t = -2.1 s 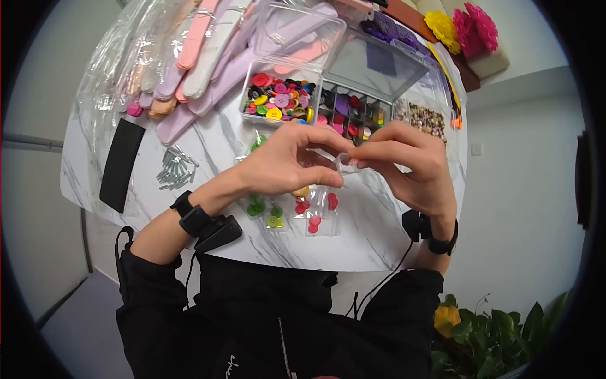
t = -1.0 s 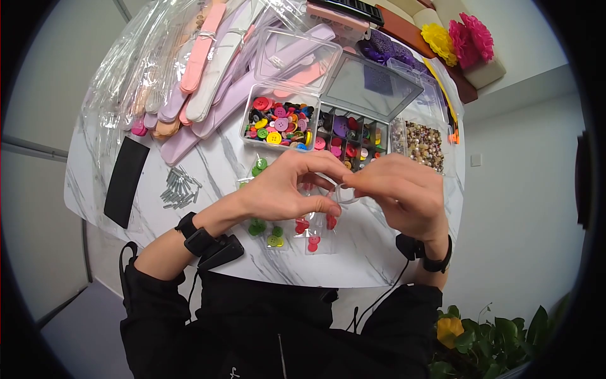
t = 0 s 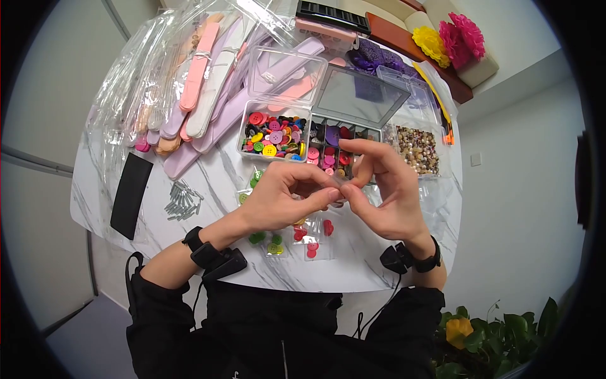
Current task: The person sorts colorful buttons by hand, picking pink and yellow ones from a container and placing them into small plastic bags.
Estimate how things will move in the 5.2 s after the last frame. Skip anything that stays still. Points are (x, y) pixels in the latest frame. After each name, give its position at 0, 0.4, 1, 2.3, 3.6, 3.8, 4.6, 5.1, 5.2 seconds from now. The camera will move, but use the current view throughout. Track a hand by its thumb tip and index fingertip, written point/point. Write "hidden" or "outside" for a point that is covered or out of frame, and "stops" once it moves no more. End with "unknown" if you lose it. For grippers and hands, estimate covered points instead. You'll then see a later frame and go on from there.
small clear plastic bag: (339, 192) (338, 194) (337, 196) (346, 178) (296, 205) (296, 205) hidden hidden hidden
small clear plastic bag: hidden hidden hidden hidden hidden hidden (368, 212) (369, 226) (367, 229)
pink buttons: (338, 202) (337, 206) (336, 203) (333, 178) (297, 204) (297, 204) hidden hidden hidden
left hand: (330, 194)/(336, 188) (334, 198)/(336, 196) (331, 189)/(338, 199) (329, 186)/(336, 172) (261, 139)/(285, 173) (264, 142)/(291, 176) (331, 242)/(340, 223) stops
right hand: (345, 191)/(343, 146) (344, 184)/(352, 187) (345, 180)/(351, 195) (367, 165)/(346, 152) (341, 182)/(343, 169) (363, 183)/(360, 173) (375, 225)/(376, 212) (376, 230)/(381, 214) (374, 232)/(379, 215)

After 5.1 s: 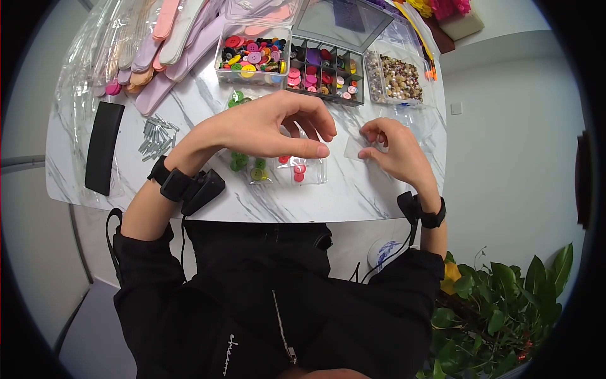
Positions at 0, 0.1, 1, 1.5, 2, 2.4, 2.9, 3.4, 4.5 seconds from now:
small clear plastic bag: (357, 148) (355, 151) (325, 80) (322, 86) (316, 84) (334, 87) (338, 120) (340, 135) (324, 178)
left hand: (322, 154)/(329, 137) (322, 154)/(329, 137) (314, 85)/(318, 60) (319, 92)/(322, 70) (319, 93)/(323, 69) (317, 86)/(337, 79) (329, 132)/(342, 116) (327, 152)/(342, 133) (310, 199)/(332, 177)
right hand: (364, 152)/(368, 135) (363, 154)/(367, 136) (343, 85)/(332, 66) (341, 84)/(336, 73) (335, 89)/(329, 82) (343, 92)/(341, 82) (340, 125)/(337, 116) (346, 99)/(348, 87) (263, 45)/(257, 44)

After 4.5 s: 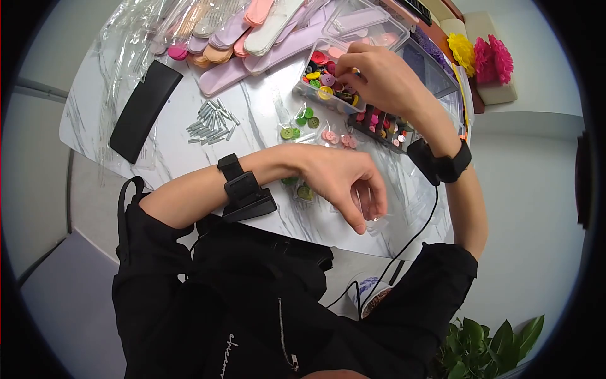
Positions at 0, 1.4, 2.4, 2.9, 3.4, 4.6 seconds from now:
right hand: (349, 75)/(343, 70) (333, 92)/(321, 82) (370, 87)/(345, 87) (361, 80)/(353, 76) (351, 80)/(349, 75) (338, 79)/(337, 71)

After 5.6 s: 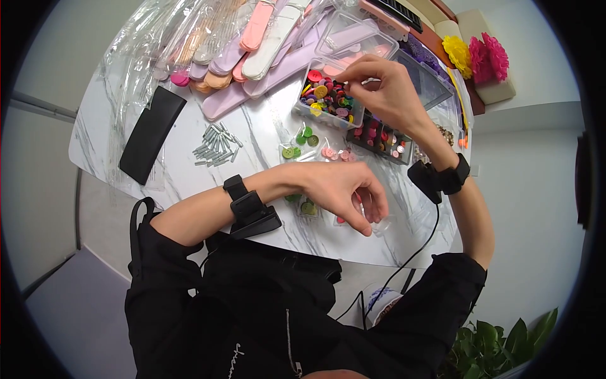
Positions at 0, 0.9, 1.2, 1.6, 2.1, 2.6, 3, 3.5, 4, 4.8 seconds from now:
small clear plastic bag: (380, 223) (379, 218) (378, 219) (378, 220) (376, 220) (383, 211) (392, 165) (386, 172) (387, 173) (392, 158)
pale pink buttons: hidden hidden hidden hidden hidden (350, 91) (406, 162) (391, 164) (388, 169) (387, 170)
left hand: (364, 233)/(376, 219) (367, 230)/(375, 217) (365, 230)/(373, 216) (364, 229)/(371, 216) (363, 229)/(372, 216) (369, 220)/(377, 209) (382, 179)/(395, 165) (382, 186)/(394, 169) (380, 186)/(396, 171) (390, 156)/(399, 161)
right hand: (350, 81)/(342, 73) (339, 104)/(330, 99) (344, 84)/(334, 77) (336, 96)/(329, 90) (330, 96)/(329, 91) (355, 96)/(353, 95) (410, 164)/(408, 155) (403, 176)/(400, 167) (402, 182)/(401, 173) (410, 160)/(412, 154)

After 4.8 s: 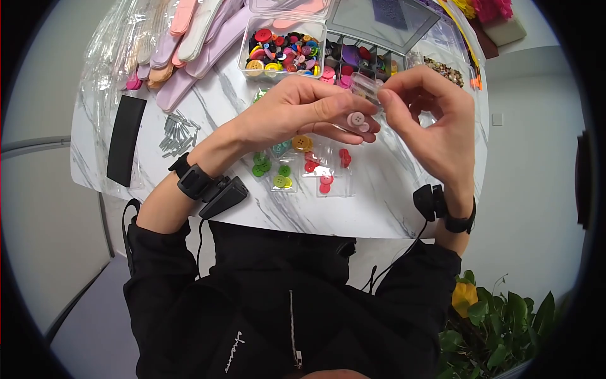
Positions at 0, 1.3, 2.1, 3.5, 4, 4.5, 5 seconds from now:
small clear plastic bag: (363, 104) (359, 129) (364, 131) (328, 150) stops
pale pink buttons: (358, 121) (358, 142) (363, 145) (325, 154) (325, 154) hidden hidden
left hand: (349, 101)/(374, 108) (355, 125)/(357, 146) (362, 137)/(357, 151) (238, 30)/(264, 80) (307, 75)/(324, 125) (356, 149)/(352, 148) (350, 84)/(348, 116)
right hand: (383, 103)/(386, 94) (361, 95)/(374, 115) (362, 99)/(380, 116) (332, 126)/(330, 112) (443, 145)/(443, 135) (432, 192)/(443, 164) (437, 183)/(441, 168)

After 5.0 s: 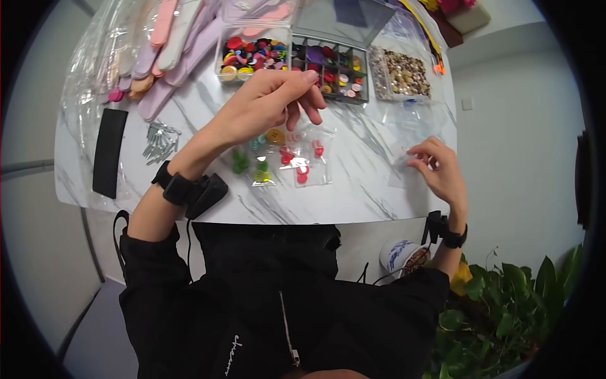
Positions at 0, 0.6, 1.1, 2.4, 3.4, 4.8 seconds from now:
small clear plastic bag: (401, 169) (305, 80) (317, 102) (338, 132) (313, 131) (321, 152)
left hand: (315, 77)/(316, 107) (266, 34)/(317, 57) (310, 95)/(321, 90) (329, 156)/(327, 131) (317, 143)/(310, 127) (310, 166)/(299, 151)
right hand: (410, 162)/(411, 148) (316, 87)/(322, 68) (321, 100)/(322, 88) (351, 142)/(354, 138) (342, 136)/(327, 121) (271, 61)/(261, 62)

